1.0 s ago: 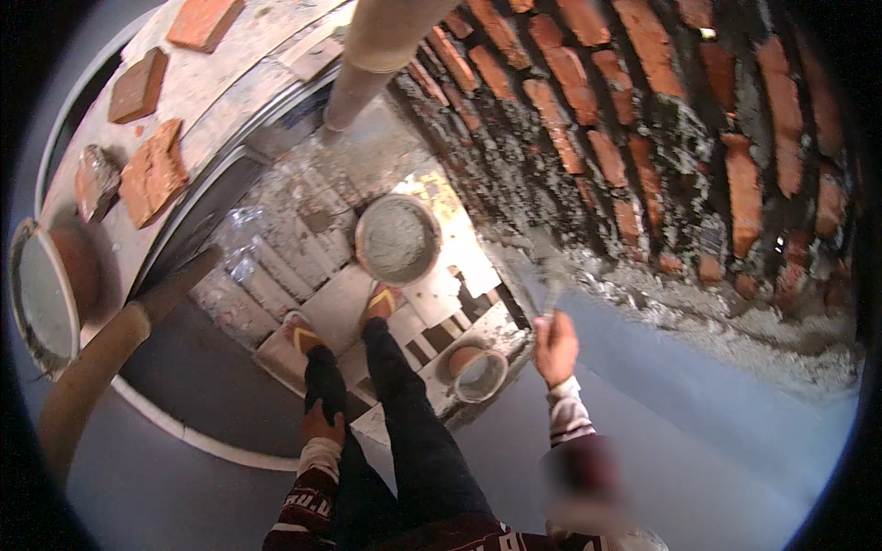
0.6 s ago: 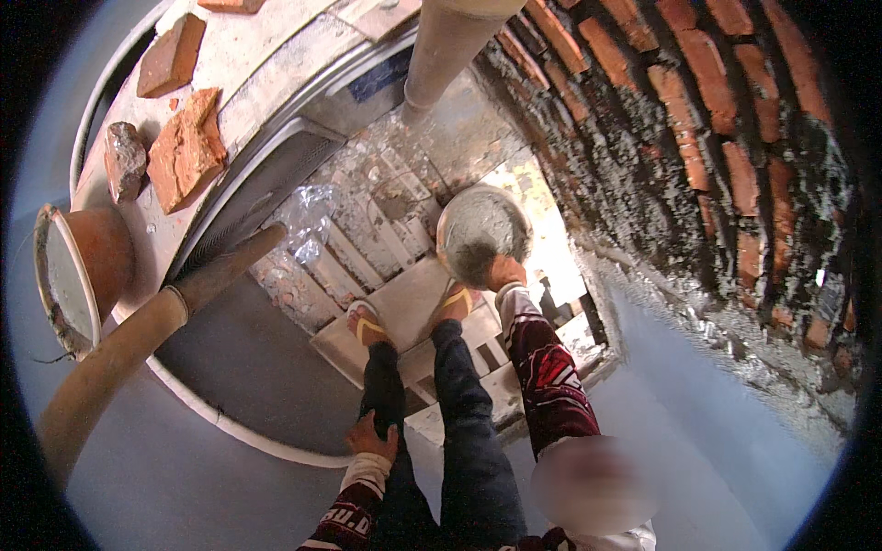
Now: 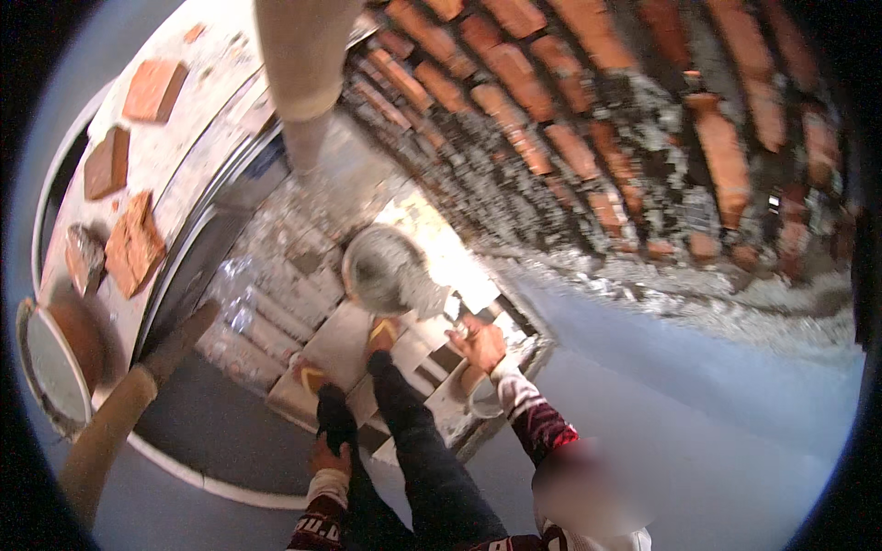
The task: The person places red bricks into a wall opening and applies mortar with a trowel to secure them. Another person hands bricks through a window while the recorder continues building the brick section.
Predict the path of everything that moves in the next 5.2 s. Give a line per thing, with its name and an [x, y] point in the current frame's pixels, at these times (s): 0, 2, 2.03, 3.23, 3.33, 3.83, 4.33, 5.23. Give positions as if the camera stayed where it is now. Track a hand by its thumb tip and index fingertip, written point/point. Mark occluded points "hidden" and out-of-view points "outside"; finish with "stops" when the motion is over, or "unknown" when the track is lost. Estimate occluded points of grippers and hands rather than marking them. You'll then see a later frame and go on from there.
pointed metal masonry trowel: [431, 303] [643, 242] [634, 236] [606, 302] [577, 313] [681, 139] [671, 81] [680, 125]
left hand: [345, 448]/[322, 434] [319, 430]/[300, 416] [317, 430]/[298, 416] [318, 430]/[303, 418] [319, 427]/[304, 415] [319, 449]/[306, 442] [330, 434]/[316, 425] [329, 438]/[315, 431]
right hand: [451, 335]/[461, 328] [661, 295]/[665, 284] [653, 287]/[659, 277] [653, 362]/[668, 331] [645, 372]/[657, 335] [712, 185]/[706, 177] [708, 139]/[714, 131] [703, 186]/[698, 184]

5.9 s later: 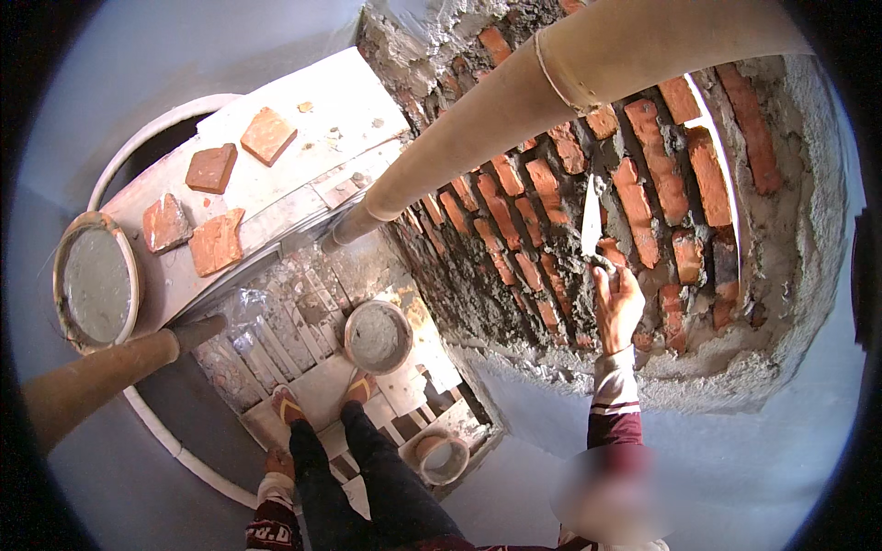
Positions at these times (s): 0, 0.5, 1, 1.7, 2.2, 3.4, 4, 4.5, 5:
pointed metal masonry trowel: [591, 231] [559, 247] [551, 223] [415, 366] [373, 354] [383, 365] [415, 353] [607, 268] [588, 261]
left hand: [286, 457]/[279, 451] [289, 455]/[280, 447] [283, 459]/[273, 450] [297, 468]/[287, 460] [315, 476]/[306, 469] [320, 483]/[305, 472] [280, 449]/[263, 435] [252, 470]/[234, 459] [255, 466]/[239, 462]
right hand: [600, 271]/[611, 267] [579, 288]/[573, 281] [569, 261]/[576, 264] [419, 385]/[422, 383] [383, 367]/[386, 370] [385, 389]/[394, 386] [442, 385]/[448, 375] [615, 316]/[613, 310] [591, 302]/[595, 299]

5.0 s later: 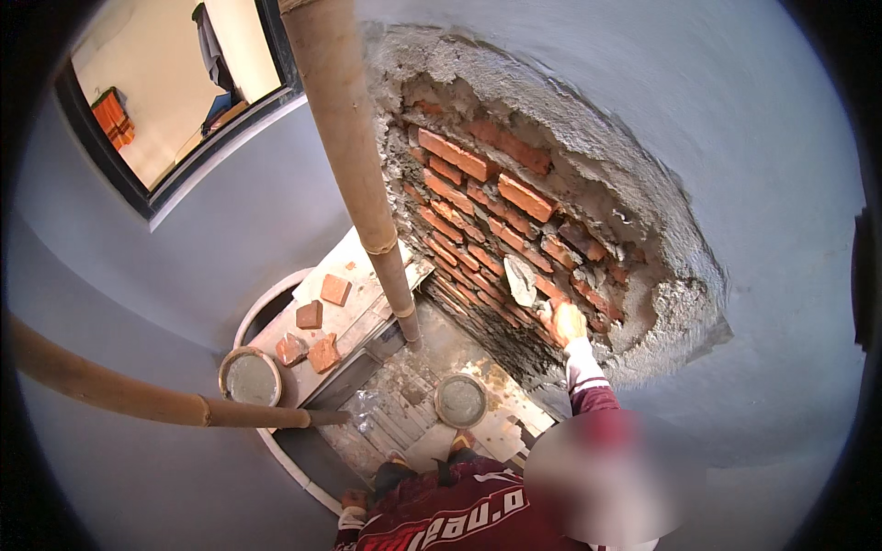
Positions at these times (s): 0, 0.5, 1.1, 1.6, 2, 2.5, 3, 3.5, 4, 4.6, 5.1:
pointed metal masonry trowel: [524, 288] [545, 292] [564, 294] [536, 319] [483, 403] [448, 385] [469, 413] [462, 425] [471, 415] [462, 421] [463, 420]
left hand: [364, 497]/[354, 498] [353, 471]/[347, 470] [346, 465]/[341, 465] [346, 462]/[340, 462] [359, 491]/[355, 489] [363, 547]/[357, 547] [363, 518]/[357, 517] [362, 521]/[356, 520] [360, 520]/[354, 516] [369, 514]/[362, 512] [372, 507]/[367, 506]
right hand: [539, 314]/[549, 310] [564, 322]/[575, 315] [588, 344]/[586, 335] [557, 353]/[572, 345] [489, 423]/[497, 421] [456, 404]/[459, 405] [474, 422]/[481, 424] [466, 430]/[469, 433] [472, 423]/[475, 428] [464, 427]/[470, 429] [464, 426]/[470, 427]

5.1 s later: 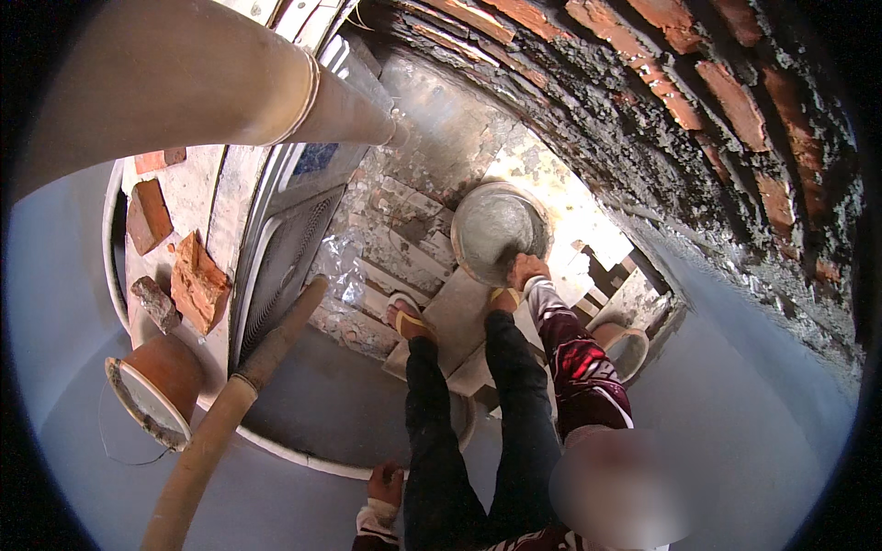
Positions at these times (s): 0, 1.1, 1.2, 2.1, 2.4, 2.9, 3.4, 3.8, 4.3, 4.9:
pointed metal masonry trowel: [509, 258] outside hidden hidden hidden hidden hidden hidden hidden [823, 364]
left hand: [403, 473]/[394, 465] [362, 405]/[355, 396] [358, 399]/[351, 390] [345, 370]/[340, 366] [337, 368]/[337, 369] [350, 390]/[342, 381] [350, 407]/[343, 398] [338, 385]/[334, 380] [352, 388]/[347, 383] [369, 444]/[367, 434]
right hand: [512, 271]/[522, 268] outside/[720, 531] unknown

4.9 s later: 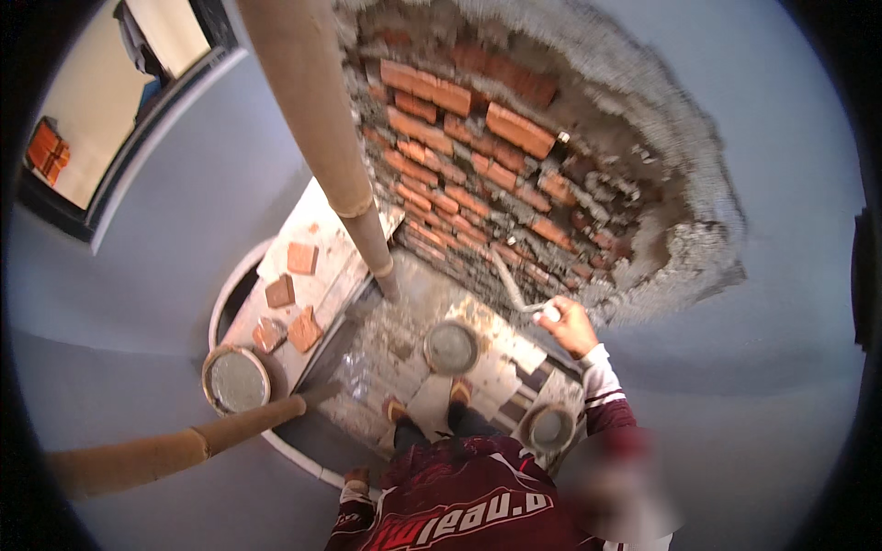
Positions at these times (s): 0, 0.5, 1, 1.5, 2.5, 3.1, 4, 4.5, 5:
pointed metal masonry trowel: [514, 291] [463, 355] [445, 361] [464, 353] [570, 167] [548, 218] [555, 182] [579, 219] [535, 163]
left hand: [368, 473]/[367, 469] [390, 493]/[383, 493] [379, 511]/[375, 512] [367, 491]/[360, 487] [378, 450]/[374, 450] [371, 447]/[369, 448] [364, 443]/[359, 441] [371, 446]/[366, 444] [373, 449]/[369, 451]
right hand: [537, 318]/[545, 316] [467, 359]/[473, 363] [451, 370]/[458, 368] [478, 379]/[483, 375] [609, 200]/[615, 195] [598, 257]/[607, 247] [585, 221]/[594, 214] [616, 264]/[626, 249] [569, 203]/[573, 197]

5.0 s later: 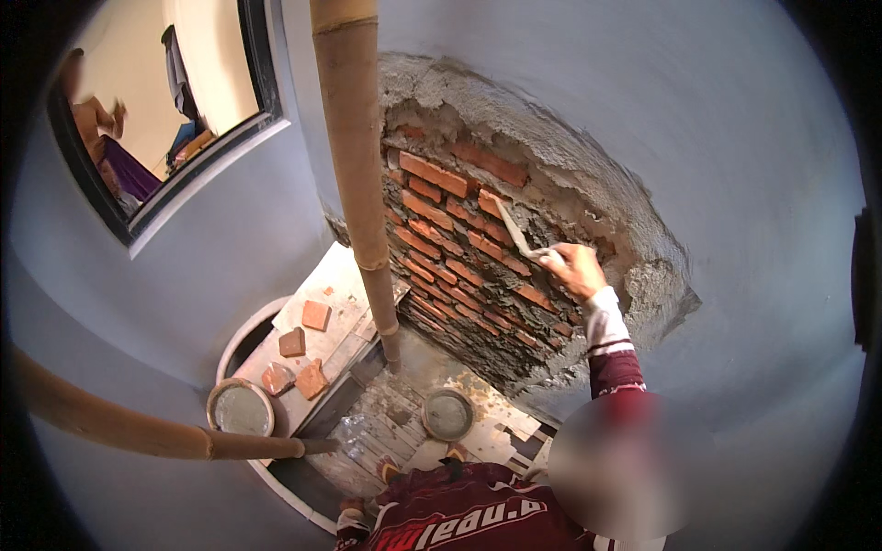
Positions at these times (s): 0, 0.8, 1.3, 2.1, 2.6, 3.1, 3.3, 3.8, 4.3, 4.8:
pointed metal masonry trowel: [518, 237] [554, 254] [516, 314] [498, 250] [569, 282] [576, 290] [498, 320] [541, 264] [549, 263] [593, 270]
left hand: [364, 501]/[359, 503] [348, 483]/[347, 489] [350, 484]/[344, 487] [342, 506]/[334, 504] [345, 489]/[342, 494] [353, 494]/[346, 491] [360, 502]/[356, 496] [348, 501]/[347, 502] [350, 483]/[349, 484] [342, 491]/[342, 494]
right hand: [544, 266]/[548, 262] [576, 286]/[582, 279] [557, 336]/[562, 319] [517, 284]/[524, 275] [589, 311]/[597, 304] [608, 323]/[618, 307] [548, 342]/[552, 319] [569, 290]/[581, 284] [548, 306]/[563, 303] [589, 310]/[600, 316]

